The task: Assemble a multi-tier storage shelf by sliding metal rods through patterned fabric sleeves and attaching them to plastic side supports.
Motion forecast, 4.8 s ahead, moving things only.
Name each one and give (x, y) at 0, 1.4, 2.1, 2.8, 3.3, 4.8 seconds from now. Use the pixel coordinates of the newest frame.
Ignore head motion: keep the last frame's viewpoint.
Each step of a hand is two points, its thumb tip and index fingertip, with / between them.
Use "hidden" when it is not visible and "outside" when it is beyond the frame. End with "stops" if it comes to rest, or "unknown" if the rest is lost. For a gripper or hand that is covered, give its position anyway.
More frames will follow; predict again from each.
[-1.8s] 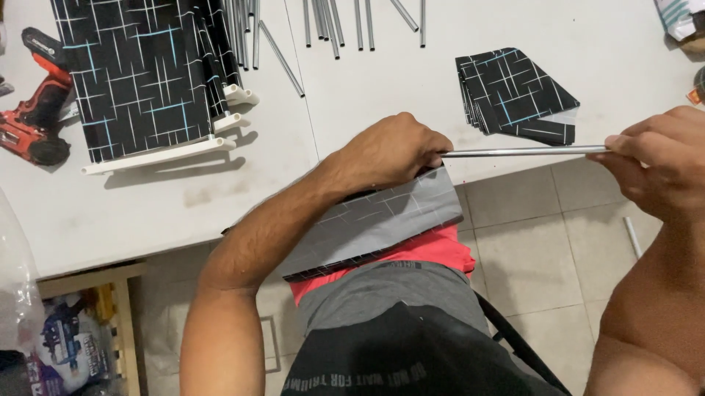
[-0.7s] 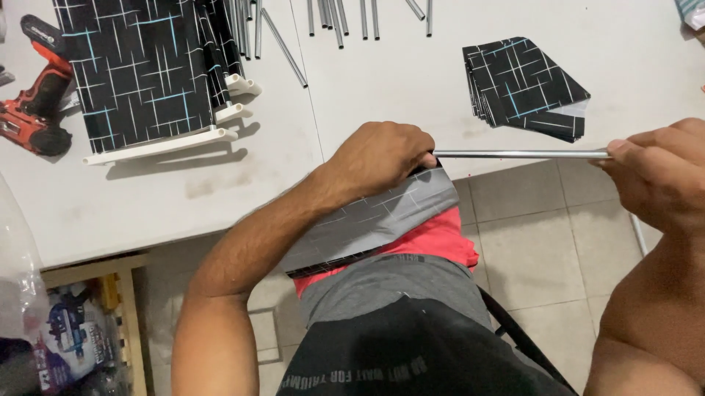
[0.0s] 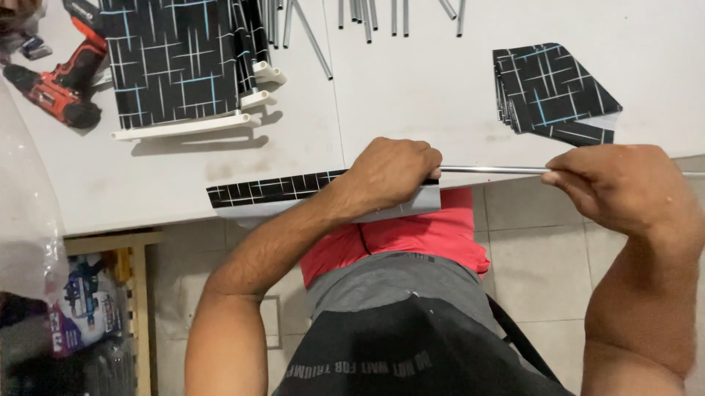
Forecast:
long black patterned fabric sleeve: (314, 198) (289, 117) (309, 126) (332, 111) (337, 111) (298, 125)
long metal rod: (529, 171) (293, 73) (315, 62) (384, 74) stops
left hand: (429, 171)/(422, 175) (451, 125)/(447, 129) (436, 43)/(421, 47) (284, 1)/(283, 5) outside (383, 180)/(399, 164)
right hand: (550, 177)/(558, 174) (472, 104)/(449, 98) (431, 125)/(443, 101) (402, 138)/(413, 117) (402, 140)/(412, 117) (527, 179)/(524, 170)

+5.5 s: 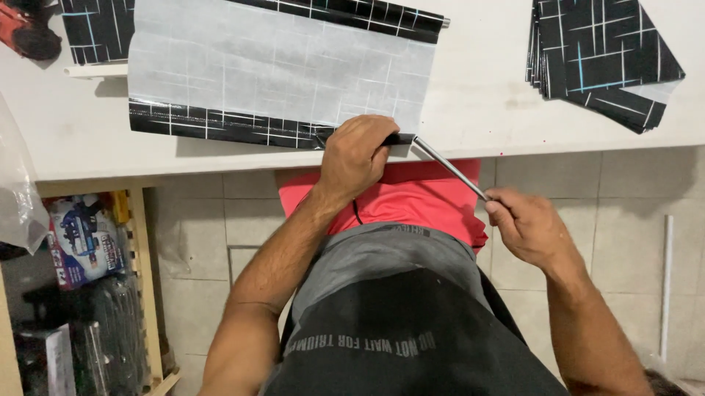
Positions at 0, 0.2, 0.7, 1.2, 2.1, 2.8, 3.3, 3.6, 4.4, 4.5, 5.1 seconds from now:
long black patterned fabric sleeve: (281, 72) (280, 70) (280, 72) (280, 72) (280, 73) (299, 74) (308, 81) (339, 80) (352, 84) (344, 83) (347, 66)
long metal rod: (485, 196) (477, 200) (477, 199) (476, 199) (558, 180) (551, 155) (484, 152) (394, 139) (337, 146) (335, 143) (346, 132)
left hand: (373, 142)/(395, 130) (384, 138)/(397, 127) (382, 139)/(395, 127) (382, 139)/(396, 127) (396, 139)/(402, 138) (430, 140)/(421, 149) (441, 141)/(435, 159) (472, 147)/(471, 152) (415, 172)/(418, 149) (410, 165)/(412, 144) (433, 148)/(431, 119)
right hand: (488, 205)/(482, 203) (480, 208)/(469, 201) (479, 205)/(471, 201) (479, 204)/(468, 198) (503, 175)/(505, 166) (458, 151)/(453, 139) (625, 145)/(596, 124) (540, 141)/(513, 101) (447, 170)/(462, 136) (433, 168)/(454, 134) (509, 125)/(515, 91)

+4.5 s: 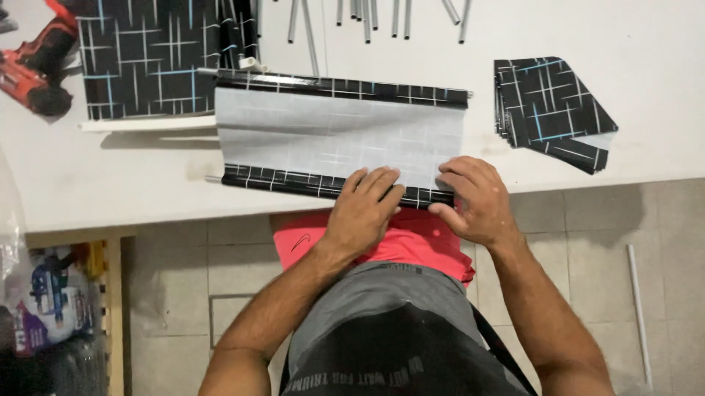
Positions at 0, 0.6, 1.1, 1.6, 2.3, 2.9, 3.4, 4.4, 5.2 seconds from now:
long black patterned fabric sleeve: (342, 137) (345, 125) (349, 121) (352, 133) (363, 138) (360, 136) stops
long metal rod: (334, 189) (343, 181) (344, 179) (342, 187) (349, 189) (346, 186) (345, 185) (349, 184) (344, 182)
left hand: (403, 208)/(402, 189) (423, 192)/(419, 167) (414, 214)/(404, 166) (420, 198)/(415, 182) (426, 195)/(414, 187) (420, 188)/(412, 187) (421, 192)/(411, 186) (423, 199)/(416, 189) (417, 205)/(411, 195)
right hand: (424, 209)/(439, 179) (486, 171)/(488, 144) (626, 149)/(587, 129) (444, 158)/(447, 164) (451, 158)/(455, 162) (449, 156)/(449, 163) (448, 155)/(449, 163) (452, 157)/(456, 163) (446, 155)/(452, 160)

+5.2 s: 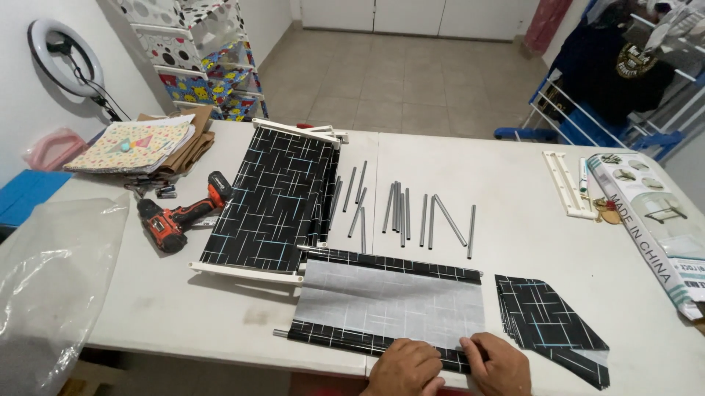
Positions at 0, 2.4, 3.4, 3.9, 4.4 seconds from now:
long black patterned fabric sleeve: (390, 308) (406, 305) stops
long metal rod: (372, 349) (394, 349) stops
left hand: (440, 383)/(435, 371) (395, 308)/(394, 301) (396, 310)/(393, 306) (396, 317)/(392, 310) (376, 314)/(373, 314)

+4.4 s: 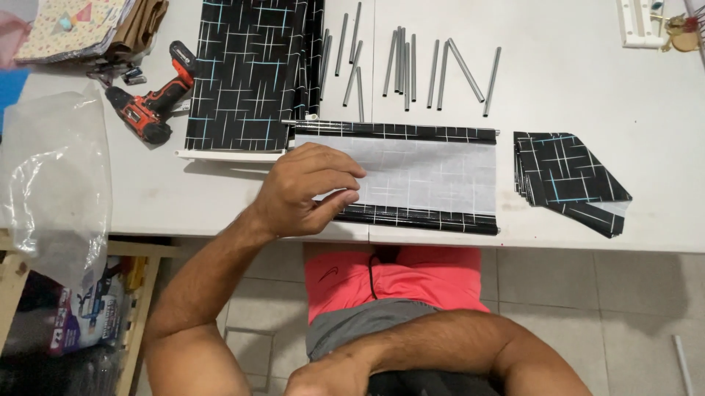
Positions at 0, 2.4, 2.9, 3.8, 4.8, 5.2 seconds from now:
long black patterned fabric sleeve: (394, 176) (594, 77) (597, 68) (601, 65) (432, 0) (211, 42)
left hand: (358, 190)/(356, 190) (253, 190)/(259, 191) (252, 190)/(257, 191) (255, 188)/(259, 188) (253, 189)/(256, 190) (252, 192)/(256, 193)
right hand: outside (653, 54)/(666, 32) (661, 60)/(673, 10) (604, 122)/(616, 117) (483, 26)/(492, 17) (291, 13)/(278, 13)

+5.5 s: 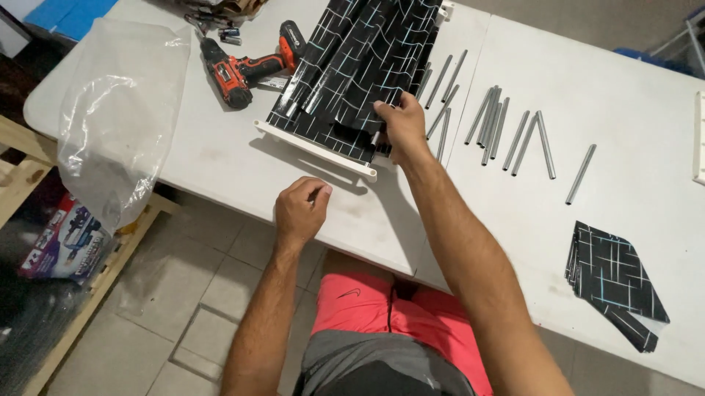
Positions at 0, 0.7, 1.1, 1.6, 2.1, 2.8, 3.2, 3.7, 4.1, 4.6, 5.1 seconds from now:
long black patterned fabric sleeve: (358, 61) (411, 88) stops
short black patterned fabric sleeve: (617, 275) (617, 275) (614, 256) (670, 251) outside (479, 233) (496, 205) (491, 209) (499, 209) (484, 196) (486, 196)
short metal rod: (580, 174) (580, 174) (580, 174) (580, 174) (580, 174) (577, 161) (602, 168) (548, 169) (512, 173) (519, 184) (522, 184)
left hand: (327, 188)/(327, 190) (333, 189)/(333, 197) (435, 219)/(433, 221) (556, 294)/(585, 273) (565, 301)/(594, 275) (479, 219)/(475, 208) (488, 186)/(492, 185) (486, 178)/(490, 171) (486, 173)/(489, 158) (485, 157)/(484, 162) (501, 157)/(491, 169)
right hand: (379, 103)/(391, 96) (538, 262)/(544, 235) (609, 280)/(606, 272) outside outside (564, 178)/(560, 180) (598, 195)/(609, 178) (535, 216)/(530, 185) (511, 194)/(527, 209) (532, 184)/(525, 181) (536, 183)/(532, 190)

